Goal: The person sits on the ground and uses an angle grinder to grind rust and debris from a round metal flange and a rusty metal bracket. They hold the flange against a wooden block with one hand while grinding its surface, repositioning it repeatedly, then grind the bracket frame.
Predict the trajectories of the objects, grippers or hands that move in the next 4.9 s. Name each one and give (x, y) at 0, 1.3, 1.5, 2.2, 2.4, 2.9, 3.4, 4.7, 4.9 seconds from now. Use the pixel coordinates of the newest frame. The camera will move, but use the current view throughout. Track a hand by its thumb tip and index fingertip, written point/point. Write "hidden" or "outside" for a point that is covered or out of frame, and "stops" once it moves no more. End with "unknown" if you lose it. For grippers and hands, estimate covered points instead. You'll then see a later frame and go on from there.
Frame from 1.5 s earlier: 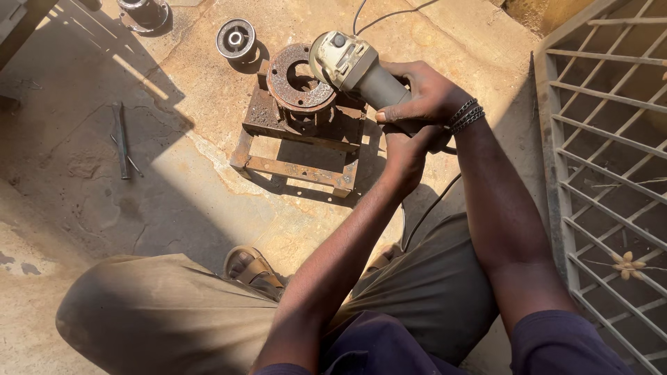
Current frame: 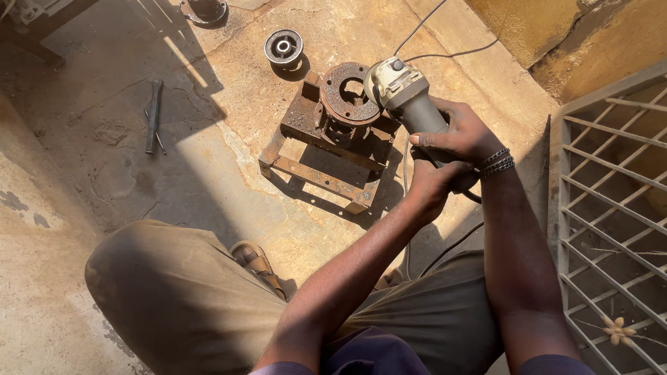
grey angle grinder: (419, 112) (365, 148) (362, 146) (329, 144) (323, 139) (328, 148) (350, 140) (447, 123) (431, 117)
rusty round flanged housing: (349, 101) (349, 101) (349, 101) (349, 101) (349, 101) (349, 101) (349, 101) (333, 82) (322, 80)
left hand: (468, 164)/(460, 149) (392, 202)/(388, 179) (383, 202)/(384, 178) (340, 204)/(351, 183) (334, 202)/(344, 178) (336, 210)/(349, 189) (359, 199)/(367, 180) (369, 104)/(299, 82) (348, 107)/(289, 56)
right hand: (417, 145)/(409, 111) (352, 161)/(361, 139) (344, 158)/(355, 144) (308, 152)/(327, 140) (306, 148)/(327, 136) (307, 157)/(325, 145) (325, 148)/(347, 139) (432, 144)/(438, 123) (415, 140)/(420, 118)

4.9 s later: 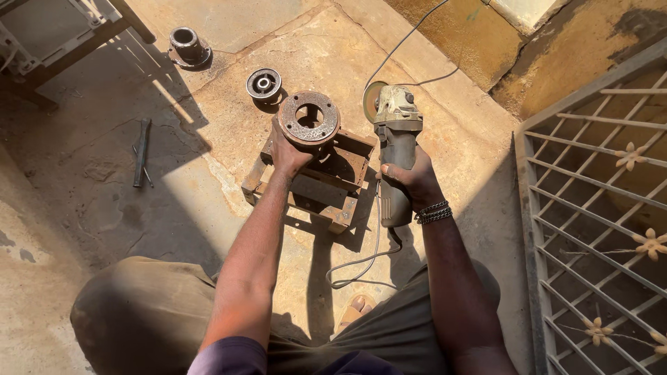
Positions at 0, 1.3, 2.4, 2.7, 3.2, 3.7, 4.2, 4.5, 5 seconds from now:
grey angle grinder: (397, 149) (392, 152) (405, 153) (401, 146) (395, 164) (396, 178) (397, 173) (407, 165) (404, 169)
rusty round flanged housing: (308, 123) (316, 122) (306, 129) (322, 136) (329, 160) (316, 153) (314, 153) (319, 135) (326, 132)
left hand: (328, 145)/(275, 107) (314, 122)/(289, 113) (282, 106)/(296, 103) (296, 105)/(290, 122) (312, 124)/(302, 139) (308, 137)/(301, 133) (313, 145)/(282, 128) (317, 124)/(287, 114) (326, 117)/(297, 105)
right hand: (385, 169)/(389, 150) (379, 167)/(388, 152) (393, 167)/(400, 154) (390, 160)/(396, 146) (383, 179)/(391, 162) (383, 195)/(391, 175) (383, 189)/(393, 171) (392, 180)/(401, 164) (390, 185)/(399, 166)

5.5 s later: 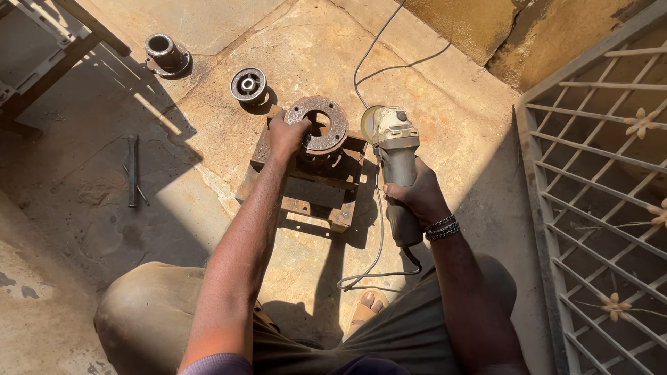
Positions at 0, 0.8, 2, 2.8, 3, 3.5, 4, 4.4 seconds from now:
grey angle grinder: (398, 169) (352, 153) (347, 158) (347, 168) (354, 164) (336, 172) (338, 172) (342, 174)
rusty round flanged housing: (317, 130) (295, 131) (291, 132) stops
left hand: (312, 118)/(287, 108) (253, 107)/(280, 111) stops
right hand: (386, 188)/(394, 168) (342, 176)/(349, 136) (339, 184)/(352, 137) (338, 195)/(351, 150) (338, 188)/(356, 146) (328, 196)/(344, 149) stops

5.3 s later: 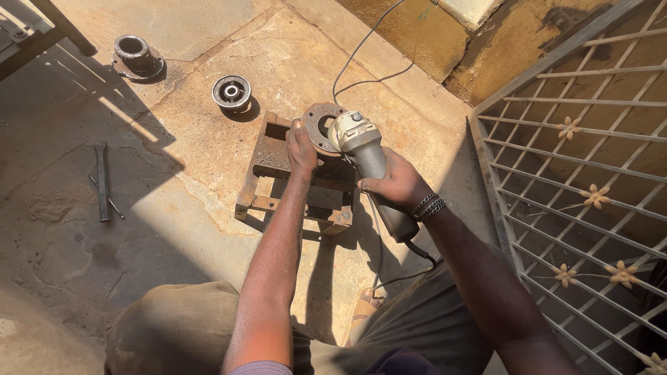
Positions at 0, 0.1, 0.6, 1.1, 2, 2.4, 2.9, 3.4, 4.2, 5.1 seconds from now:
grey angle grinder: (371, 168) (377, 166) (380, 168) (391, 166) (393, 149) (396, 150) (394, 146) (390, 148) (382, 141) (387, 136)
left hand: (298, 108)/(306, 111) (297, 107)/(306, 111) (297, 108)/(308, 113) (299, 107)/(309, 112) (350, 149)/(304, 117) (345, 157)/(312, 109) (345, 149)/(312, 96) stops
right hand: (361, 185)/(372, 152) (365, 184)/(373, 152) (368, 187)/(377, 155) (378, 184)/(386, 159) (387, 168)/(387, 134) (389, 171)/(389, 139) (387, 165)/(387, 137) (382, 169)/(382, 134) (378, 164)/(383, 124) (381, 158)/(383, 125)

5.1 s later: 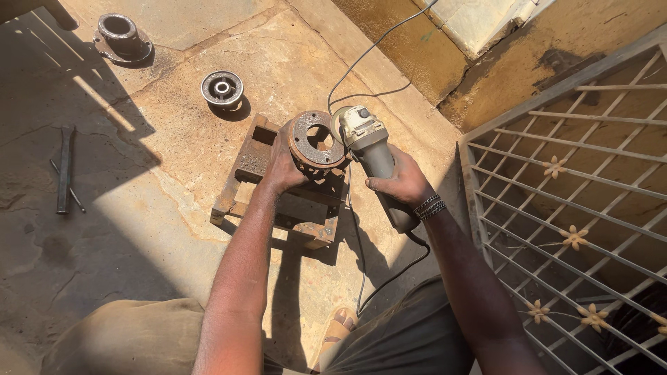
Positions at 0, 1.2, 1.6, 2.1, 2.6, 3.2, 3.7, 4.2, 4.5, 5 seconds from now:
grey angle grinder: (377, 162) (380, 157) (380, 162) (390, 172) (434, 167) (444, 165) (429, 160) (416, 160) (416, 164) (390, 162)
left hand: (334, 168)/(301, 109) (334, 168)/(304, 110) (334, 168)/(300, 110) (329, 171)/(296, 112) (356, 163)/(305, 155) (347, 155)/(295, 133) (338, 165)/(305, 124) (334, 171)/(305, 118) (341, 167)/(306, 118) (338, 167)/(302, 119)
right hand: (369, 185)/(374, 150) (373, 182)/(378, 143) (371, 187)/(374, 149) (379, 189)/(381, 166) (427, 177)/(422, 167) (436, 174)/(432, 164) (419, 171)/(417, 158) (408, 171)/(407, 159) (406, 176)/(407, 163) (382, 185)/(384, 157)

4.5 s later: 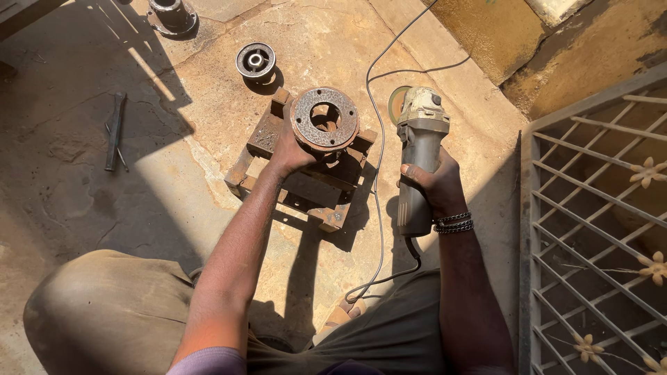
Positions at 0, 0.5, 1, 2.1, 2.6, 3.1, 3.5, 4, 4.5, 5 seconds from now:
grey angle grinder: (420, 154) (381, 149) (370, 138) (372, 146) (374, 144) (372, 158) (368, 160) (365, 156) (353, 168) (346, 169)
rusty round flanged housing: (324, 123) (318, 125) (315, 123) (315, 122) (314, 124) (313, 124) (311, 125) (312, 125) (307, 126) (305, 126)
left hand: (338, 152)/(303, 96) (331, 152)/(294, 96) (324, 151)/(287, 92) (324, 150)/(289, 93) (325, 151)/(288, 95) (326, 153)/(290, 92) (326, 153)/(287, 93) stops
right hand: (403, 168)/(411, 152) (367, 176)/(377, 144) (356, 166)/(366, 127) (357, 172)/(369, 133) (360, 170)/(371, 132) (357, 183)/(370, 141) (354, 187)/(369, 141) (350, 183)/(370, 138) (339, 193)/(357, 147) (329, 195)/(350, 151)

